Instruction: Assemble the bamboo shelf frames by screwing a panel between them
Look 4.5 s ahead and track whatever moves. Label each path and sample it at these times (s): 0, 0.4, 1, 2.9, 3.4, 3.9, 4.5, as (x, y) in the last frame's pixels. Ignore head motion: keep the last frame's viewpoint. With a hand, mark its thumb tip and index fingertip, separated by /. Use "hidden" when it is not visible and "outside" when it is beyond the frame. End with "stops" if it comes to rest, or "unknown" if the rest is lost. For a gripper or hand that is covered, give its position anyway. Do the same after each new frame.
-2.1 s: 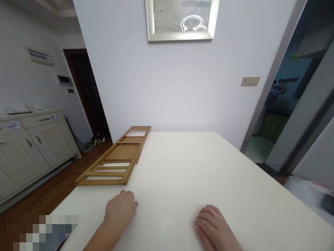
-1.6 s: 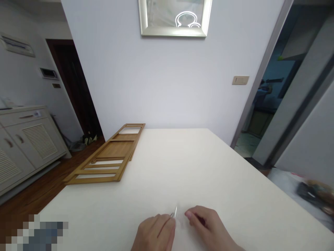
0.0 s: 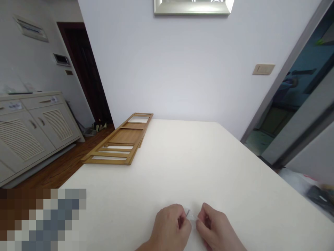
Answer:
small clear plastic bag: (190, 220) (189, 221) (190, 218) (184, 213) (190, 215) (192, 229) (195, 233)
bunch of small screws: hidden (184, 221) (185, 220) (181, 215) (184, 215) (191, 228) (199, 244)
metal hex key: (188, 213) hidden hidden outside stops
left hand: (183, 221)/(185, 228) (177, 211)/(182, 207) (188, 211)/(181, 206) (184, 207)/(177, 202) (187, 206)/(177, 200) (193, 214)/(188, 208) (194, 216)/(188, 209)
right hand: (194, 220)/(201, 224) (197, 218)/(199, 209) (194, 216)/(194, 218) unknown

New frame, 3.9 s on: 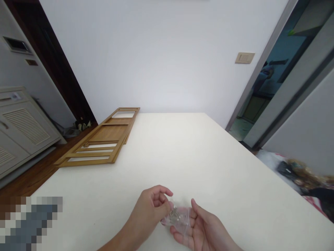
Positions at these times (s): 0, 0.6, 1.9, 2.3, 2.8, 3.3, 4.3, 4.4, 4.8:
small clear plastic bag: (177, 217) (180, 220) (176, 228) (179, 237) (171, 227) (169, 244) stops
bunch of small screws: (176, 215) (183, 230) (198, 216) (200, 222) (198, 217) (189, 224) (170, 240) (172, 239) (173, 245)
left hand: (177, 202)/(174, 197) (178, 205)/(173, 199) (164, 235)/(171, 220) outside/(181, 226) (164, 245)/(169, 239) outside/(168, 246) outside outside outside
right hand: (186, 198)/(175, 208) (185, 201)/(172, 214) (187, 224)/(185, 220) (188, 228)/(187, 224) (188, 223)/(188, 216) (178, 230)/(177, 228) (183, 243)/(172, 245) (183, 242)/(173, 244) (187, 233)/(176, 234)

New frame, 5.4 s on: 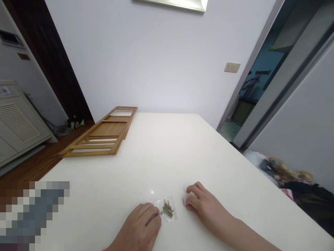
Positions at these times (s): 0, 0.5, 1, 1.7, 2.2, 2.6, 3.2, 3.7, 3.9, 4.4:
metal hex key: (184, 202) (180, 215) (181, 207) (181, 207) (181, 207) (181, 207) (181, 207) (181, 207) hidden hidden
bamboo ladder-shaped side frame: (108, 128) (108, 128) (108, 128) (109, 127) (116, 130) (135, 137) (168, 136) (192, 140) stops
left hand: (159, 221)/(163, 224) (159, 222)/(164, 225) (157, 217)/(160, 224) (119, 148)/(110, 150) (137, 150)/(133, 152) (161, 164)/(160, 164) (162, 172)/(163, 170) (148, 160)/(148, 160) (142, 158)/(142, 158) (124, 151)/(120, 147)
right hand: (190, 202)/(189, 211) (183, 205)/(178, 200) (185, 204)/(180, 202) (180, 181)/(175, 183) (171, 172)/(170, 175) (160, 149)/(160, 156) (189, 152)/(188, 151) (215, 157)/(213, 155) (215, 155)/(214, 156) (217, 157)/(216, 158)

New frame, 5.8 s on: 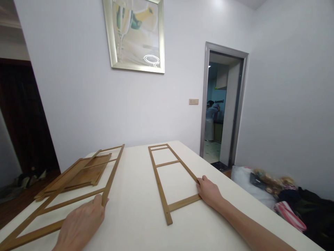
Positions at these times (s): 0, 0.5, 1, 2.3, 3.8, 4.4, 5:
bamboo ladder-shaped side frame: (88, 177) (119, 178) (121, 182) (126, 181) (129, 184) stops
left hand: (103, 201)/(99, 208) (131, 211)/(128, 219) (141, 222)/(138, 218) (140, 227)/(147, 226) (103, 208)/(100, 201) (102, 209)/(100, 201) (101, 211)/(99, 201)
right hand: (199, 183)/(199, 183) (199, 182)/(198, 183) (200, 182)/(199, 183) (193, 186)/(190, 186) stops

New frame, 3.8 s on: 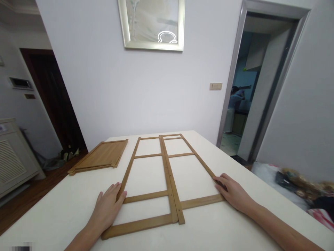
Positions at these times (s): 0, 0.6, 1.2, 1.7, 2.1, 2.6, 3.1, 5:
right hand: (216, 183)/(212, 180) (216, 183)/(212, 180) (216, 183)/(212, 180) (216, 183)/(211, 180) (217, 184)/(213, 180) (217, 184)/(213, 180) (216, 182)/(212, 179) (229, 187)/(223, 175)

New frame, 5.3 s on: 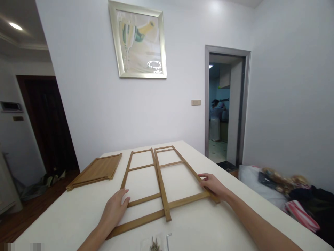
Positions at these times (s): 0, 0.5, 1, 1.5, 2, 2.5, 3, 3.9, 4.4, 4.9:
bamboo ladder-shaped side frame: (175, 172) (178, 167) (179, 161) (183, 147) (163, 148) (152, 160) (163, 162) (183, 159) (183, 163) (174, 169)
left hand: (127, 196)/(128, 190) (158, 188)/(159, 171) (161, 168)/(165, 163) (160, 149)/(161, 152) (130, 161)/(136, 160) (126, 177)/(129, 179) (132, 183)/(132, 183) (129, 187)/(129, 185) (128, 185)/(128, 185) (123, 197)/(123, 194)
right hand: (201, 183)/(197, 176) (206, 170)/(205, 166) (214, 158)/(206, 154) (198, 159)/(199, 150) (197, 148)/(201, 138) (198, 145)/(200, 146) (203, 146)/(206, 147) (208, 145)/(213, 148) (208, 162)/(207, 165) (200, 174)/(197, 174)

